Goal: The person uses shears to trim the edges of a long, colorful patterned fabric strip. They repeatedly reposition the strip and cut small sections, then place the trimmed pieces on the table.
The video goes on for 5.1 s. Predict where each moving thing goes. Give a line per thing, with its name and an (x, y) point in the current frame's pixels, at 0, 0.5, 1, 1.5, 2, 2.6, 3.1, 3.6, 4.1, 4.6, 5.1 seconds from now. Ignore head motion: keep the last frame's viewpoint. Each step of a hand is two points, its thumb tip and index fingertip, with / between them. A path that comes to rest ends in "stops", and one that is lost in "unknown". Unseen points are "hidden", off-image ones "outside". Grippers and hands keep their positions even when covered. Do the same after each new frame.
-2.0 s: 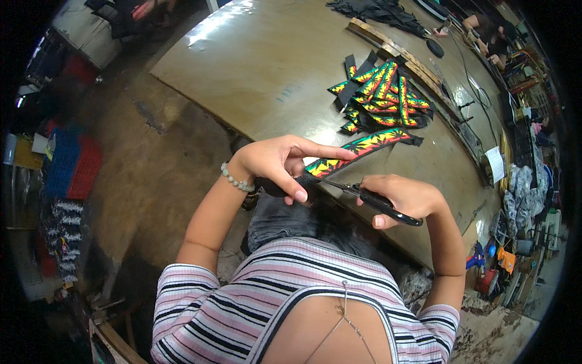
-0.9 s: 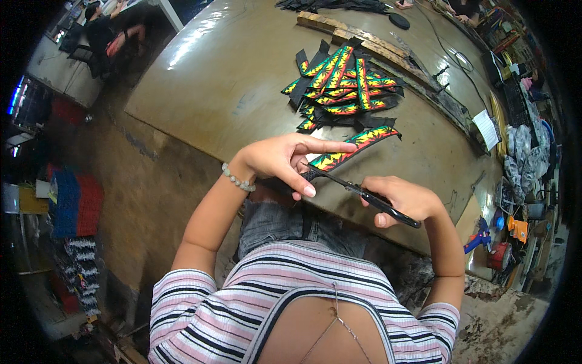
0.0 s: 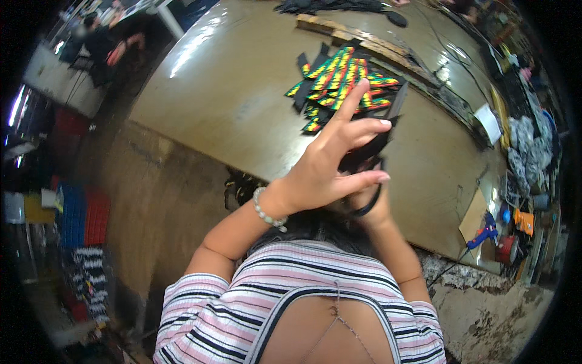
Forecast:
black-handled shears: (378, 157) (496, 60) (444, 71) (405, 142) (369, 178) (372, 178) (423, 153) (384, 196) (382, 188) (387, 196) (383, 193)
long colorful patterned fabric strip: (364, 150) (275, 109) (338, 175) (324, 136) (323, 145) (299, 168) (365, 147) (319, 141) (338, 145) (335, 157) (321, 167)
short patterned fabric piece: hidden hidden hidden hidden hidden (374, 98) (380, 84) stops
left hand: (374, 178)/(377, 128) (174, 175)/(176, 165) (203, 216)/(195, 189) (324, 153)/(349, 123) (314, 174)/(342, 139) (326, 154)/(345, 118) (350, 166)/(355, 158) (308, 161)/(336, 126) (332, 167)/(351, 142) (337, 183)/(356, 149) (328, 186)/(350, 155)
right hand: (334, 168)/(345, 141) (497, 36)/(473, 8) (398, 76)/(401, 50) (433, 171)/(376, 139) (388, 209)/(363, 191) (372, 193)/(379, 193) (381, 148)/(394, 146) (395, 224)/(376, 210) (393, 217)/(372, 201) (389, 231)/(383, 205) (381, 226)/(395, 208)

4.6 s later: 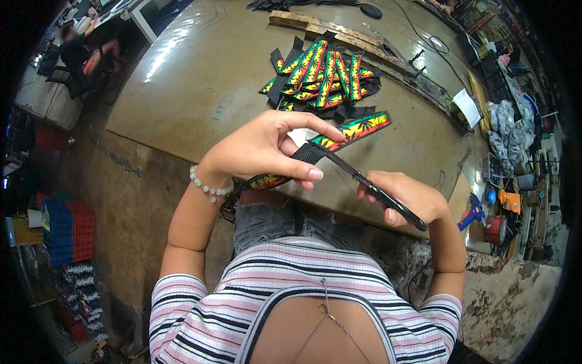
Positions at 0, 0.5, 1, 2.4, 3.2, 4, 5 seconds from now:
black-handled shears: (369, 186) (365, 184) (359, 160) (343, 197) (410, 142) (343, 197) (399, 149)
long colorful patterned fabric strip: (314, 150) (300, 162) (278, 156) (307, 164) (343, 145) (315, 163) (331, 160)
short patterned fabric piece: hidden (341, 142) (328, 67) hidden hidden hidden hidden
left hand: (318, 177)/(334, 141) (308, 180)/(329, 147) (326, 122)/(318, 82) (297, 182)/(316, 155) (316, 167)/(319, 162) (304, 182)/(327, 160) (306, 179)/(312, 175)
right hand: (375, 220)/(366, 195) (365, 216)/(378, 197) (328, 189)/(336, 169) (347, 226)/(346, 209) (381, 135)/(384, 134) (346, 227)/(342, 205) (358, 148)/(372, 152)

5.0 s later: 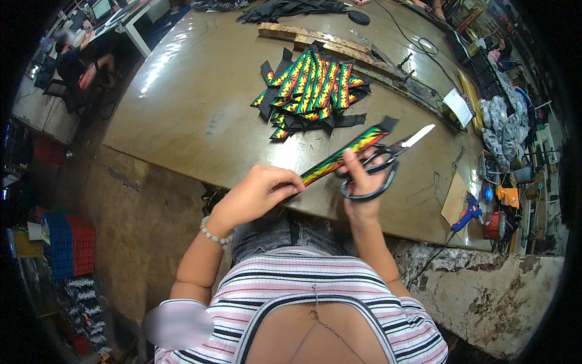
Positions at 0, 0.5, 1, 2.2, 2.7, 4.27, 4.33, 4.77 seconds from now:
black-handled shears: (389, 154) (347, 204) (351, 205) (368, 160) (349, 183) (344, 178) (347, 170) (372, 131)
long colorful patterned fabric strip: (323, 169) (307, 158) (312, 178) (298, 112) (302, 148) (274, 168) (272, 159) (305, 145)
short patterned fabric piece: hidden hidden hidden hidden hidden (337, 92) (320, 73) hidden
left hand: (298, 190)/(305, 185) (302, 183)/(313, 153) (301, 202)/(323, 173) (280, 125)/(296, 105) (295, 159)/(305, 140) (293, 154)/(310, 120) (297, 138)/(306, 99) (293, 166)/(294, 155)
right hand: (349, 156)/(363, 159) (365, 227)/(342, 219) (358, 234)/(352, 215) (368, 175)/(346, 165) (371, 195)/(341, 200) (338, 193)/(346, 193) (332, 189)/(341, 187) (322, 143)/(330, 146)

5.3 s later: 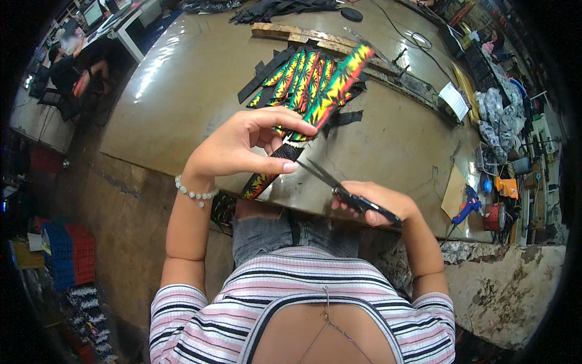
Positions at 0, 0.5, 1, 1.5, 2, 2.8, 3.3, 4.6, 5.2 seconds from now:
black-handled shears: (347, 196) (348, 180) (332, 155) (344, 189) (344, 199) (351, 187) (377, 125) (352, 160) (355, 149)
long colorful patterned fabric strip: (291, 149) (267, 187) (313, 131) (271, 131) (282, 144) (263, 176) (311, 138) (271, 160) (290, 137)
left hand: (291, 169)/(308, 134) (298, 181)/(315, 149) (329, 138)/(323, 116) (279, 145)/(296, 118) (280, 157)/(300, 140) (296, 161)/(313, 132) (320, 154)/(320, 136) (306, 131)/(311, 89) (287, 162)/(296, 148)
right hand: (368, 216)/(340, 206) (345, 200)/(359, 202) (290, 174)/(304, 162) (351, 195)/(332, 195) (352, 213)/(338, 209) (349, 202)/(359, 204) (336, 134)/(345, 129) (331, 187)/(333, 184) (354, 158)/(319, 161)

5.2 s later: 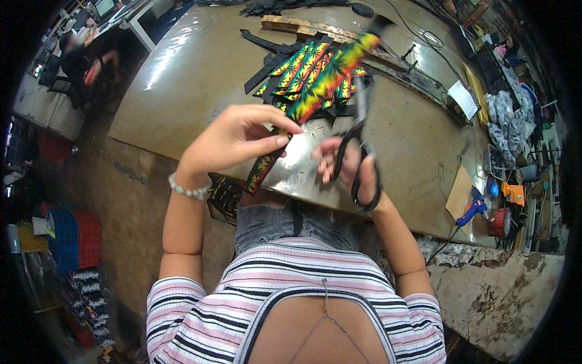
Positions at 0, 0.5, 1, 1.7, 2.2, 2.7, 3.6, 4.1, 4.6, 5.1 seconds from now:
black-handled shears: (357, 138) (344, 181) (361, 163) (370, 121) (346, 175) (358, 152) (355, 181) (352, 172) (352, 150) (394, 112)
long colorful patterned fabric strip: (291, 123) (295, 149) (274, 144) (292, 112) (300, 141) (275, 146) (298, 137) (308, 145) (279, 143) (317, 118)
left hand: (286, 147)/(297, 134) (292, 173)/(318, 146) (308, 127)/(322, 100) (289, 135)/(307, 106) (297, 166)/(327, 127) (304, 127)/(319, 91) (297, 160)/(322, 123) (298, 169)/(326, 137) (318, 112)/(314, 65) (304, 143)/(314, 132)
right hand: (355, 147)/(322, 150) (362, 214)/(338, 193) (351, 181)/(359, 181) (372, 137)/(327, 128) (353, 205)/(342, 184) (356, 170)/(351, 178) (369, 206)/(343, 188) (365, 190)/(355, 187) (338, 179)/(336, 168) (390, 121)/(354, 114)

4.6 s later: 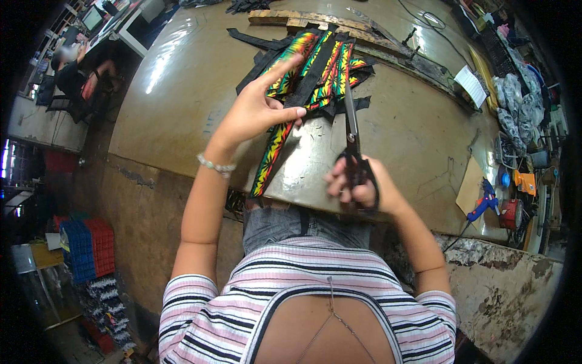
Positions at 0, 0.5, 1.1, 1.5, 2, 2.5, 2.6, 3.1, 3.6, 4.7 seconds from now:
black-handled shears: (353, 153) (396, 111) (336, 176) (346, 172) (349, 171) (351, 172) (352, 174) (353, 124) (417, 91) (344, 178)
long colorful patterned fabric strip: (273, 153) (310, 124) (257, 142) (279, 160) (281, 155) (258, 190) (260, 184) (292, 169) (320, 140) (253, 181)
short patterned fabric piece: hidden hidden hidden hidden hidden (324, 128) (319, 106) hidden hidden hidden
left hand: (311, 116)/(304, 63) (298, 153)/(308, 140) (270, 162)/(288, 116) (282, 181)/(310, 133) (278, 173)/(311, 124) (284, 172)/(316, 130) (286, 163)/(313, 119) (327, 137)/(327, 101) (288, 159)/(297, 152) (284, 176)/(306, 138)
right hand: (338, 188)/(337, 171) (391, 123)/(353, 113) (340, 209)/(331, 183) (352, 212)/(348, 179) (353, 211)/(359, 176) (345, 201)/(371, 183) (346, 199)/(371, 185) (307, 142)/(325, 140) (411, 120)/(357, 96) (339, 199)/(356, 197)

